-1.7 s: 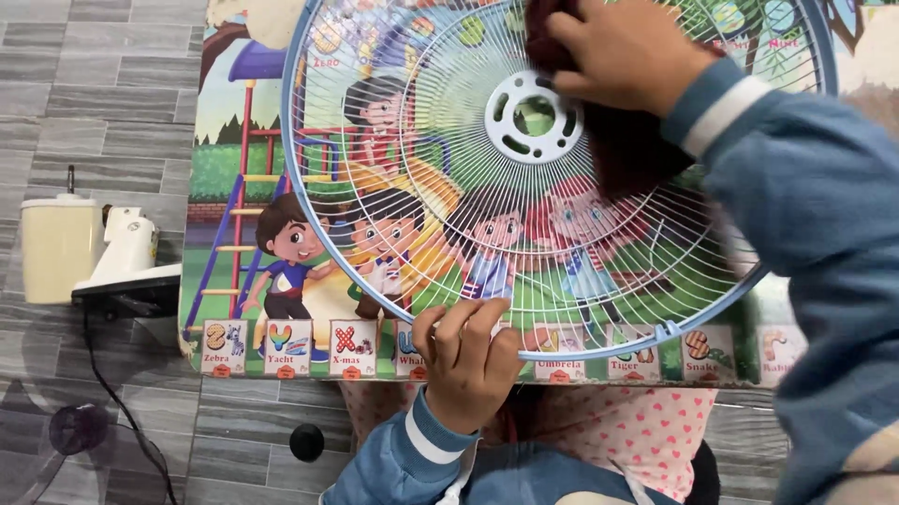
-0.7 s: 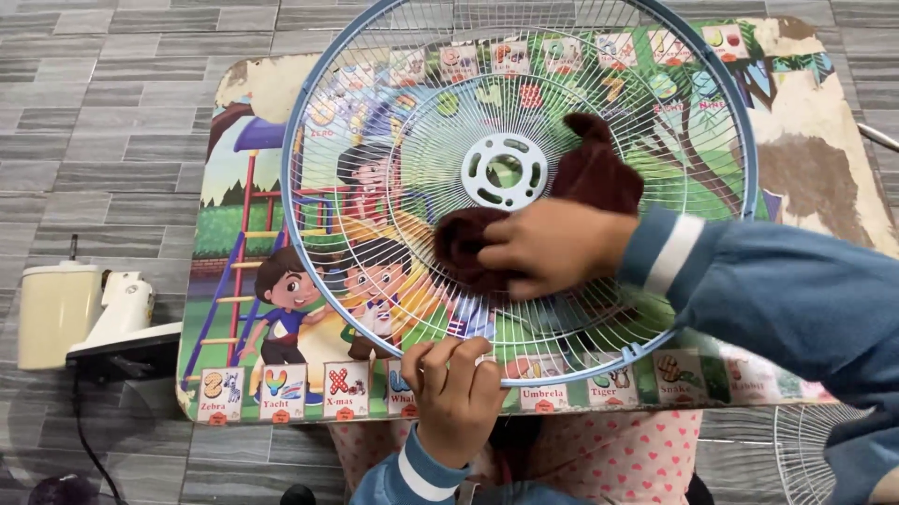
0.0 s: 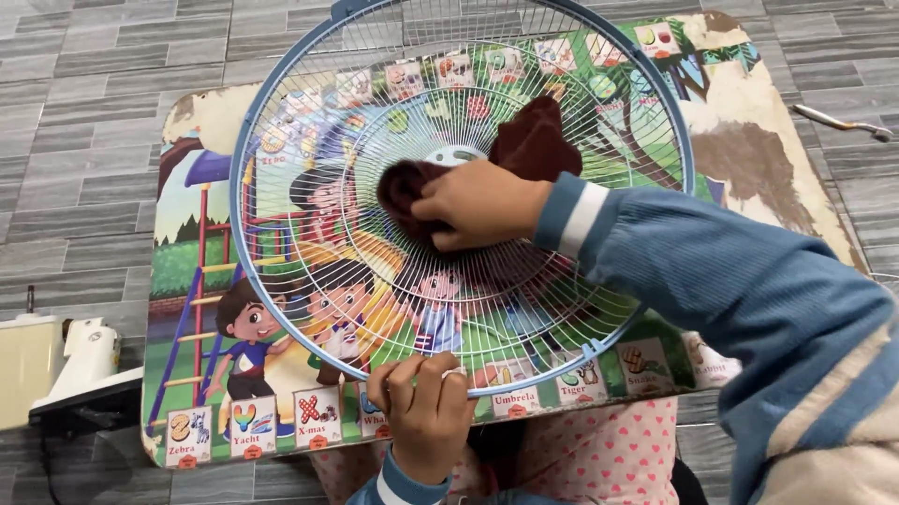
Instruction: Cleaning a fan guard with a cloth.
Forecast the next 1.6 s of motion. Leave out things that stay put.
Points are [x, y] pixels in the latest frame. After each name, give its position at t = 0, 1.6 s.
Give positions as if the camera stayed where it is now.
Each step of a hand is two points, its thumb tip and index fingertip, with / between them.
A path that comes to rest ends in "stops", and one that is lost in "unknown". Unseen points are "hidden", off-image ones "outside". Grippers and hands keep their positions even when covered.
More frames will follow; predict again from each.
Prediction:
dark maroon cloth: [499, 168] [508, 203]
right hand: [439, 235]/[432, 213] [509, 263]/[456, 228]

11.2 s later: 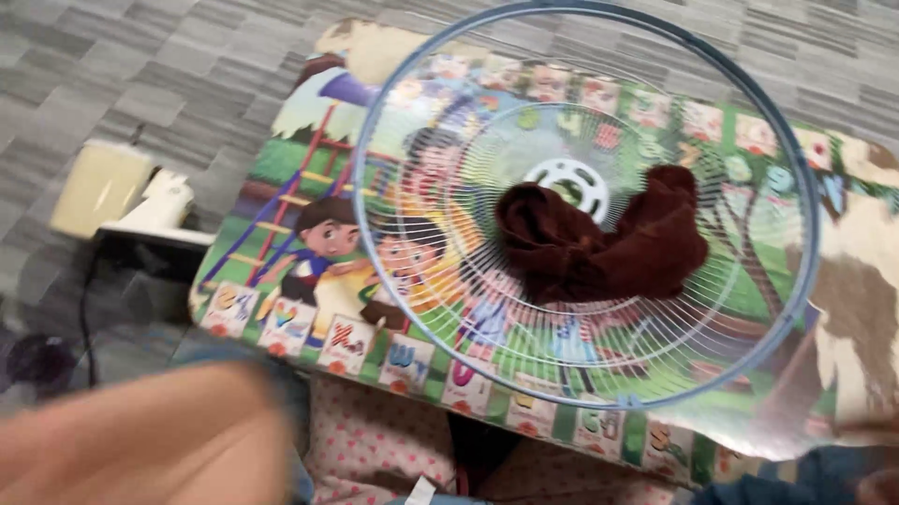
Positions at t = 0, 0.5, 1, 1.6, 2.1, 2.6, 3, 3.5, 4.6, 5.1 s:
blue-rimmed wire fan guard: [570, 196] [544, 192] [546, 189] [537, 199] [548, 200] [549, 193] [557, 189] [569, 194] [567, 201] [570, 201]
dark maroon cloth: [601, 250] [527, 229] [518, 224] [562, 220] [511, 323] [590, 305] [600, 200] [646, 354] [650, 297] [676, 291]
left hand: [382, 314]/[399, 309] [509, 363]/[506, 369] [505, 361]/[497, 373] [508, 373]/[501, 384] [509, 374]/[502, 380] [507, 370]/[500, 380] [519, 365]/[510, 370] [519, 361]/[504, 373] [458, 361]/[474, 352] [468, 365]/[455, 366]
right hand: [796, 416]/[789, 382] [594, 295]/[551, 235] [572, 267]/[535, 231] [594, 217]/[561, 172] [572, 352]/[523, 339] [603, 363]/[566, 324] [605, 222]/[601, 155] [642, 359]/[611, 346] [613, 324]/[574, 285] [691, 361]/[621, 325]

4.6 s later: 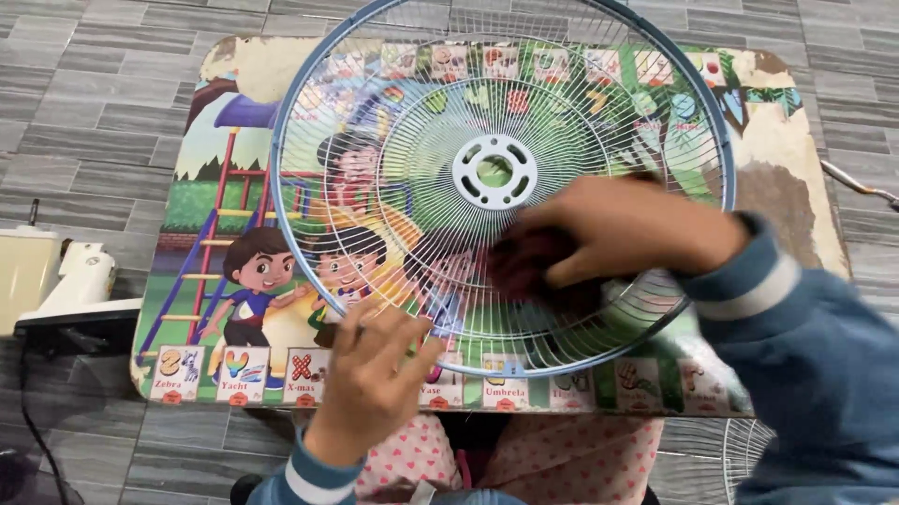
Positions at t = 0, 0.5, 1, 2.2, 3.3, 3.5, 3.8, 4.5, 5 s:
blue-rimmed wire fan guard: [494, 173] [498, 173] [495, 175] [486, 172] [489, 162] [491, 162] [472, 169] [493, 153] [490, 175]
dark maroon cloth: [555, 262] [598, 262] [529, 86] [563, 328] [515, 290] [434, 274] [380, 131] [326, 118] [539, 295]
left hand: [427, 355]/[440, 342] [438, 356]/[426, 360] [437, 364]/[416, 370] [461, 358]/[421, 367] [454, 362]/[416, 353] [454, 370]/[421, 360] [465, 361]/[428, 354] [472, 354]/[435, 346] [458, 348]/[456, 350]
right hand: [564, 281]/[522, 252] [644, 297]/[577, 278] [524, 81]/[499, 61] [566, 332]/[579, 320] [462, 309]/[435, 290] [361, 201]/[344, 192] [390, 15]/outside [333, 183]/[297, 153] [600, 328]/[546, 335]

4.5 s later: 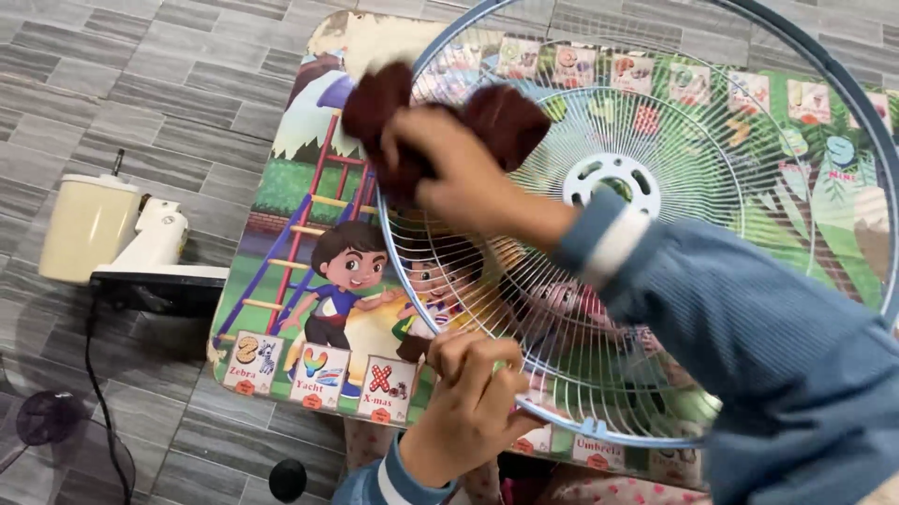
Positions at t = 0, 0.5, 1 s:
blue-rimmed wire fan guard: [614, 189] [609, 214] [627, 214]
dark maroon cloth: [435, 126] [629, 346] [836, 236]
left hand: [553, 402]/[519, 390] [540, 394]/[541, 398] [565, 424]/[559, 434]
right hand: [428, 193]/[401, 159] [702, 400]/[630, 391] [760, 333]/[748, 292]

